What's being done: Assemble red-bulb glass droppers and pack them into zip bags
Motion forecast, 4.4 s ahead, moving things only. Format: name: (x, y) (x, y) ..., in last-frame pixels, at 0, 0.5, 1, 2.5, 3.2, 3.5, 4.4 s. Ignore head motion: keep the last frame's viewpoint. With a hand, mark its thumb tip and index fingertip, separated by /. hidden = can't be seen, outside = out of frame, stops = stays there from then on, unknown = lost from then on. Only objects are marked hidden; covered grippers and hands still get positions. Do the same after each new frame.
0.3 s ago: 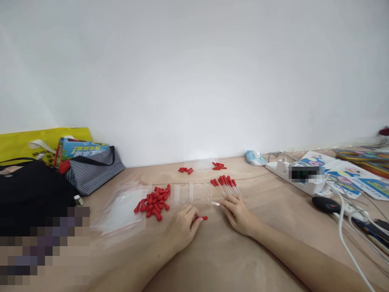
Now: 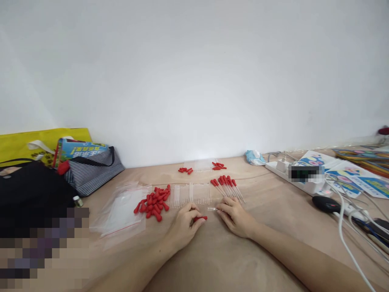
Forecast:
red rubber bulb: (202, 218) (200, 211) (199, 219) (198, 219) (220, 181) (219, 181) hidden
clear glass dropper tube: (213, 209) (211, 210) (210, 217) (210, 216) hidden hidden hidden
left hand: (203, 218)/(204, 222) (201, 214)/(205, 211) (204, 219)/(205, 226) (202, 222)/(203, 224) (198, 222)/(198, 222) stops
right hand: (220, 211)/(215, 214) (218, 213)/(215, 216) (217, 216)/(213, 221) (217, 217)/(211, 217) (223, 186)/(223, 186) (221, 187)/(224, 187) (213, 188)/(214, 189)

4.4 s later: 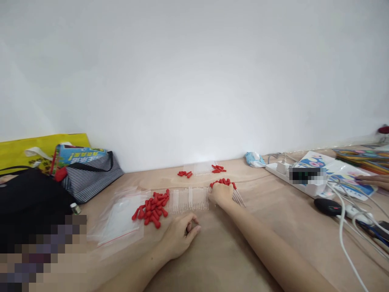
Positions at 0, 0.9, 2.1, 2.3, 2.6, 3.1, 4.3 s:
clear glass dropper tube: hidden (214, 203) (208, 212) (208, 215) (208, 215) (206, 217) (205, 225)
left hand: (197, 228)/(198, 228) (160, 197)/(159, 198) (192, 227)/(193, 225) (192, 230)/(195, 219) (198, 222)/(201, 224) (198, 219)/(203, 223) (200, 227)/(201, 233)
right hand: (213, 192)/(214, 193) (215, 202)/(218, 206) (215, 215)/(211, 215) (216, 216)/(212, 218) (216, 216)/(212, 218) (215, 218)/(210, 220) (213, 225)/(213, 230)

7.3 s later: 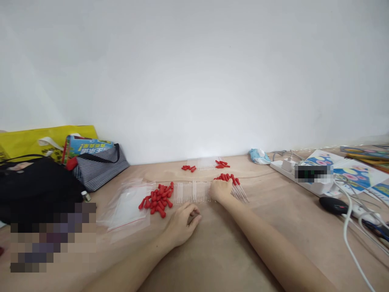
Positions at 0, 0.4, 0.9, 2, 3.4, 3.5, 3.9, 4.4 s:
clear glass dropper tube: hidden (211, 183) (216, 207) (213, 207) (208, 213) (209, 213) (209, 216) (209, 218)
left hand: (198, 218)/(200, 218) (180, 203)/(180, 207) (172, 206)/(170, 207) (200, 217)/(200, 212) (202, 214)/(204, 219) (202, 216)/(204, 221) (205, 218)/(204, 223) (207, 221)/(206, 228)
right hand: (214, 189)/(215, 191) (217, 189)/(218, 190) (224, 207)/(223, 211) (220, 208)/(216, 210) (216, 213)/(209, 214) (217, 213)/(210, 215) (216, 216)/(213, 221) (214, 218)/(212, 225)

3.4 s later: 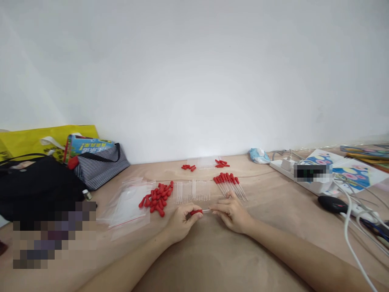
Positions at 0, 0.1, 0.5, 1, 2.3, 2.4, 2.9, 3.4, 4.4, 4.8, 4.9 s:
red rubber bulb: (197, 212) (197, 213) (197, 215) (198, 218) (219, 178) (218, 178) hidden hidden hidden hidden hidden
red rubber bulb: hidden hidden hidden hidden hidden hidden hidden hidden hidden (167, 187) (179, 191)
left hand: (201, 213)/(203, 217) (202, 214)/(203, 219) (204, 216)/(203, 221) (206, 219)/(205, 225) (201, 215)/(200, 214) (201, 215)/(201, 215) (201, 216)/(201, 215) (168, 189)/(166, 190) (166, 192)/(166, 195) (168, 188)/(169, 191) (177, 191)/(178, 195)
right hand: (215, 211)/(208, 212) (216, 211)/(209, 213) (215, 214)/(212, 219) (213, 216)/(211, 223) (221, 183)/(221, 182) (220, 183)/(221, 183) (214, 186)/(216, 188) (209, 188)/(212, 191) (219, 206)/(219, 209) stops

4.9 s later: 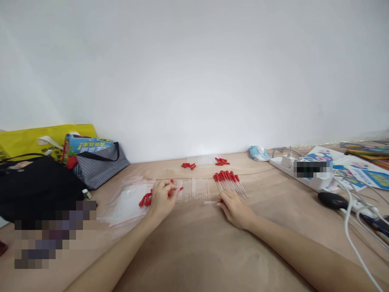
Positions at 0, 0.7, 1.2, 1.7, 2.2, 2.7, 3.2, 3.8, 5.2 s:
red rubber bulb: (179, 189) (197, 206) (199, 209) (199, 212) (199, 214) (198, 210) (201, 200) (213, 177) hidden
clear glass dropper tube: (211, 203) (210, 206) (208, 208) (208, 211) (208, 213) (208, 210) (210, 203) hidden hidden
left hand: (177, 190)/(178, 193) (198, 208)/(202, 211) (202, 210)/(204, 215) (202, 213)/(204, 218) (202, 215)/(204, 221) (202, 213)/(205, 214) (198, 212)/(196, 198) (198, 212)/(198, 213) (165, 214)/(169, 207)
right hand: (220, 203)/(219, 206) (219, 206)/(213, 208) (218, 209)/(209, 208) (222, 210)/(213, 213) (217, 213)/(212, 217) (214, 211)/(210, 215) (216, 204)/(213, 205) (215, 181)/(216, 183) (213, 184)/(215, 187)

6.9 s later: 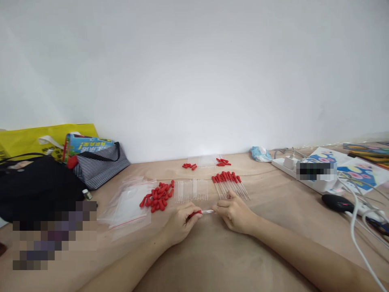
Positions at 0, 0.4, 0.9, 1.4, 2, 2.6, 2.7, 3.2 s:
red rubber bulb: (196, 213) (198, 218) (197, 219) (199, 214) (222, 175) (214, 179) (213, 179) hidden
clear glass dropper tube: (208, 212) (209, 217) (208, 216) (206, 213) (224, 183) hidden hidden hidden
left hand: (200, 214)/(202, 219) (202, 218)/(204, 224) (203, 218)/(203, 225) (201, 215)/(206, 219) (195, 213)/(197, 213) (195, 213)/(197, 213) (196, 213)/(197, 214) (174, 176)/(171, 179)
right hand: (219, 212)/(214, 215) (218, 217)/(219, 223) (214, 216)/(213, 222) (212, 216)/(213, 218) (226, 183)/(225, 182) (215, 185)/(217, 188) (211, 185)/(214, 189) (207, 186)/(211, 187)

